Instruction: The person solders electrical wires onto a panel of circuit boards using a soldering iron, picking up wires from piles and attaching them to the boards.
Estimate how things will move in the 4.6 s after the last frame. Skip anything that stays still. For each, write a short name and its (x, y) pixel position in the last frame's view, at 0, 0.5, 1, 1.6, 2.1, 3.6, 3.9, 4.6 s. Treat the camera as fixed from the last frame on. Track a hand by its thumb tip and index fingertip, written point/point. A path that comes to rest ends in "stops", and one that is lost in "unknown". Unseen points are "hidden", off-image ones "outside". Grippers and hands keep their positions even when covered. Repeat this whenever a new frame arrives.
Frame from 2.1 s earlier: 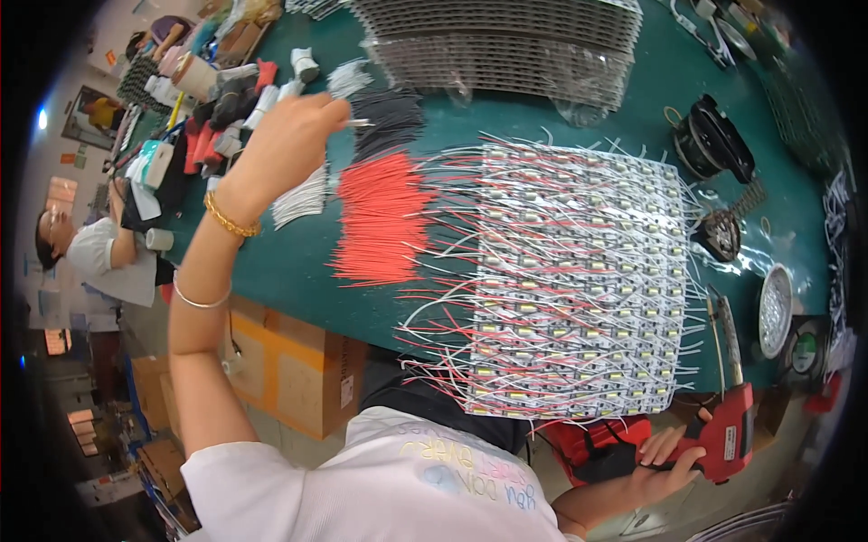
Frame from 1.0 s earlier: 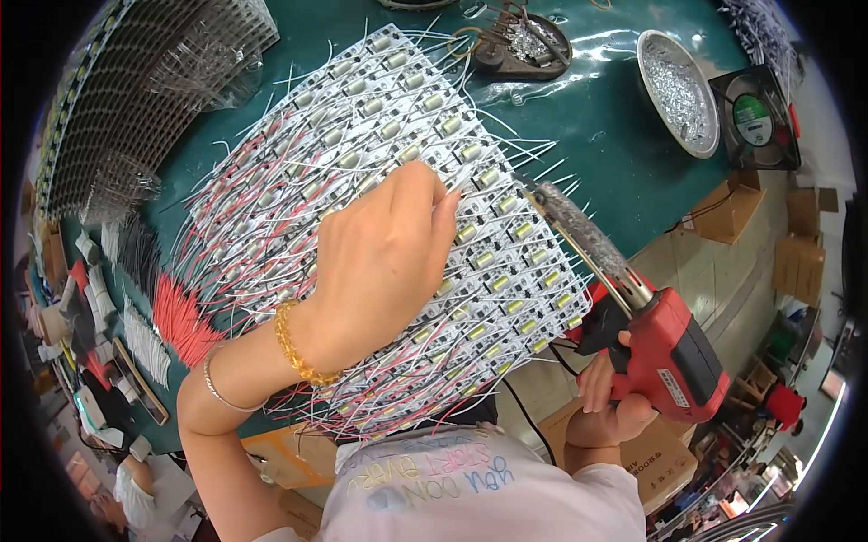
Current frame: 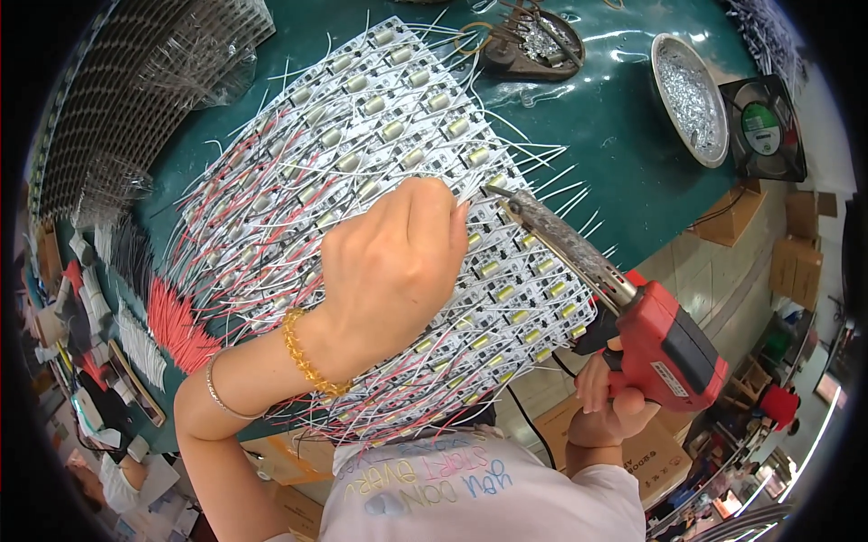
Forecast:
red soldering gun: (654, 328) (655, 338) (673, 343) (684, 354) (666, 355) (651, 338) (661, 345) (681, 371)
small bunch of white wires: (468, 195) (467, 195) (466, 195) (478, 217) (486, 224) hidden (486, 220) (511, 246)
left hand: (462, 213)/(439, 225) (460, 212)/(436, 224) (458, 206)/(436, 215) (467, 225)/(454, 240) (466, 232)/(454, 242) unknown
right hand: (640, 410)/(618, 337) (616, 404)/(607, 334) (649, 411)/(633, 341) (663, 421)/(637, 344) (653, 425)/(626, 344) (642, 411)/(616, 350) (650, 418)/(626, 348) (661, 436)/(638, 358)

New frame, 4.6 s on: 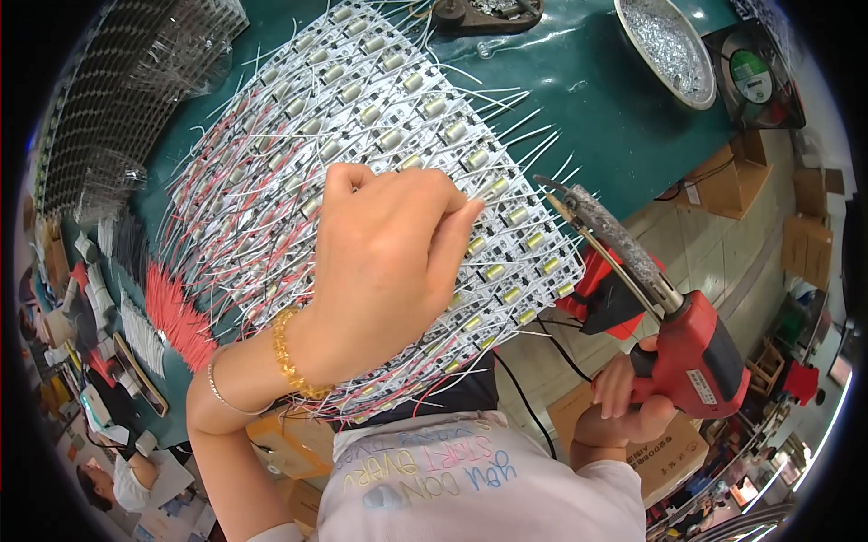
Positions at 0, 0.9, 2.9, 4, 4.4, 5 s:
red soldering gun: (690, 339) (656, 342) (657, 366) (688, 381) (664, 376) (670, 376)
small bunch of white wires: (480, 195) (471, 196) (490, 226) (503, 256) (511, 256) (513, 259)
left hand: (465, 213)/(448, 227) (466, 210)/(449, 226) (478, 237)/(468, 243) (492, 257)/(474, 270) stops
right hand: (670, 413)/(642, 327) (637, 412)/(626, 340) (633, 437)/(622, 371) (660, 442)/(645, 361) (650, 437)/(629, 368) (651, 433)/(627, 370)

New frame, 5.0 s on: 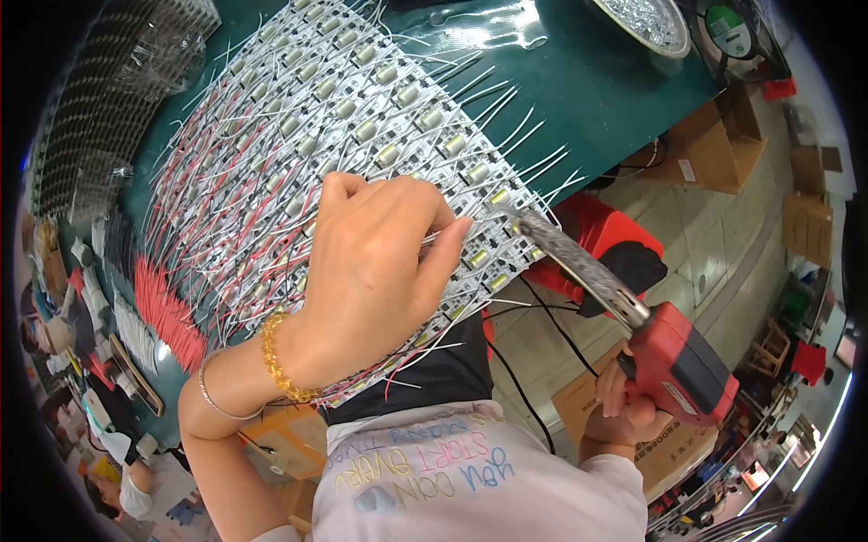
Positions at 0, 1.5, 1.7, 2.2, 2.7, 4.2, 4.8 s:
red soldering gun: (669, 348) (688, 360) (704, 358) (697, 351) (704, 337) (609, 265) (705, 345)
small bunch of white wires: (472, 220) (483, 243) (503, 236) (510, 234) (538, 191) (493, 243) (483, 237)
left hand: (453, 226)/(437, 236) (473, 253)/(463, 258) (489, 253)/(480, 253) (494, 251)/(485, 260) (524, 202)/(511, 220) (469, 259)/(466, 256) (461, 245)/(453, 247)
right hand: (651, 412)/(623, 346) (666, 425)/(649, 346) (679, 428)/(649, 344) (676, 423)/(643, 338) (683, 406)/(644, 326) (524, 282)/(526, 262) (620, 316)/(673, 291)

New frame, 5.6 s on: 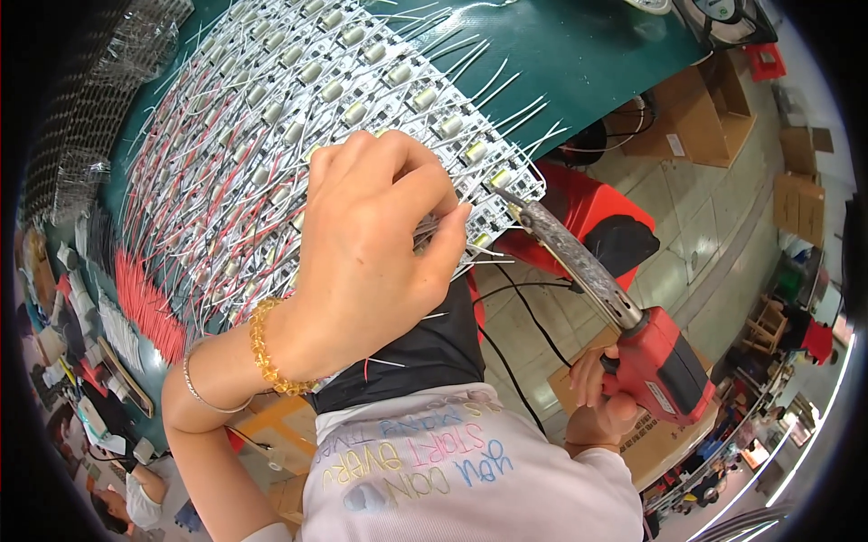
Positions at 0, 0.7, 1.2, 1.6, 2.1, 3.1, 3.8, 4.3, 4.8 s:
red soldering gun: (654, 350) (647, 355) (657, 346) (636, 345) (639, 350) (674, 329) (679, 357) (641, 367) (654, 369)
small bunch of white wires: (465, 202) (465, 198) (468, 193) (468, 192) (481, 197) (508, 208) (490, 242) stops
right hand: (629, 425)/(606, 338) (607, 424)/(599, 343) (612, 414)/(605, 320) (602, 395)/(596, 339) (596, 387)/(594, 353) (638, 393)/(621, 306) (640, 415)/(629, 324) (610, 437)/(595, 393) (621, 427)/(605, 353)

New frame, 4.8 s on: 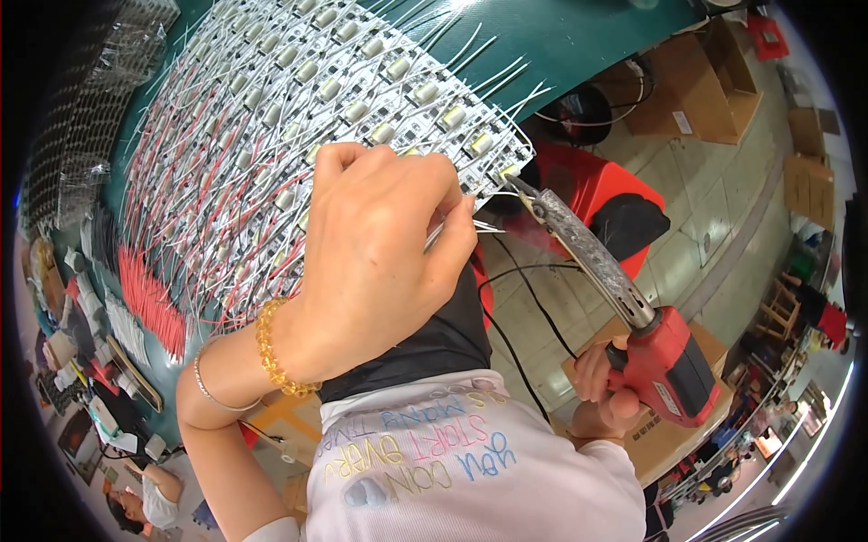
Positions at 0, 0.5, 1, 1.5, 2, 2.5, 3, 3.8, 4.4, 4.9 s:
red soldering gun: (665, 350) (667, 338) (688, 240) (685, 212) (671, 220) (672, 218) (673, 233) (721, 233) (789, 227) hidden
small bunch of white wires: (473, 207) (473, 213) (105, 281) hidden hidden hidden hidden hidden hidden hidden
small bunch of red wires: hidden hidden hidden hidden (133, 240) (122, 246) hidden hidden (98, 150) (114, 87)
left hand: (454, 207)/(431, 223) (437, 211)/(424, 225) (103, 292)/(104, 296) (129, 268)/(123, 266) (138, 253)/(134, 253) (126, 268)/(121, 260) (120, 188)/(120, 170) (125, 169)/(127, 161) (94, 150)/(108, 141) (116, 96)/(124, 98)
right hand: (630, 413)/(612, 333) (623, 408)/(609, 313) (633, 284)/(623, 216) (625, 250)/(624, 181) (619, 254)/(616, 190) (622, 250)/(615, 194) (625, 262)/(618, 201) (653, 246)/(669, 174) (719, 243)/(750, 165) unknown

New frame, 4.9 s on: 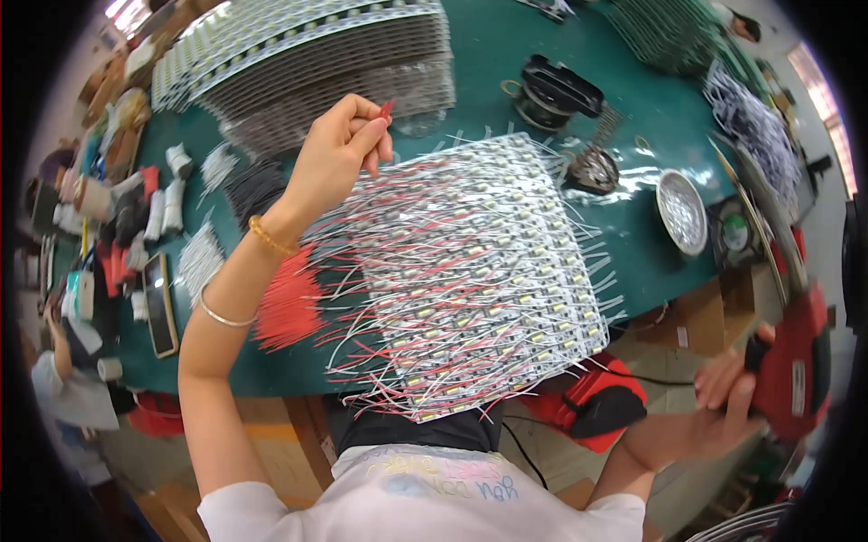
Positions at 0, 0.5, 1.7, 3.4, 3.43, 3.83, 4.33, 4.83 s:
red soldering gun: (795, 346) (654, 178) (644, 201) (633, 197) (633, 197) (634, 198) (649, 200) (644, 197)
small bunch of red wires: (387, 111) (500, 126) (510, 142) (511, 144) (511, 144) (513, 146) (513, 145) (506, 144)
left hand: (385, 122)/(386, 129) (496, 126)/(482, 133) (505, 146)/(488, 150) (509, 146)/(489, 151) (509, 145)/(490, 151) (510, 148)/(492, 152) (509, 147)/(493, 154) (500, 145)/(489, 145)
right hand: (744, 384)/(764, 319) (636, 214)/(628, 194) (641, 232)/(620, 221) (625, 228)/(612, 235) (625, 228)/(612, 235) (616, 236)/(611, 231) (643, 230)/(624, 222) (634, 227)/(619, 219)

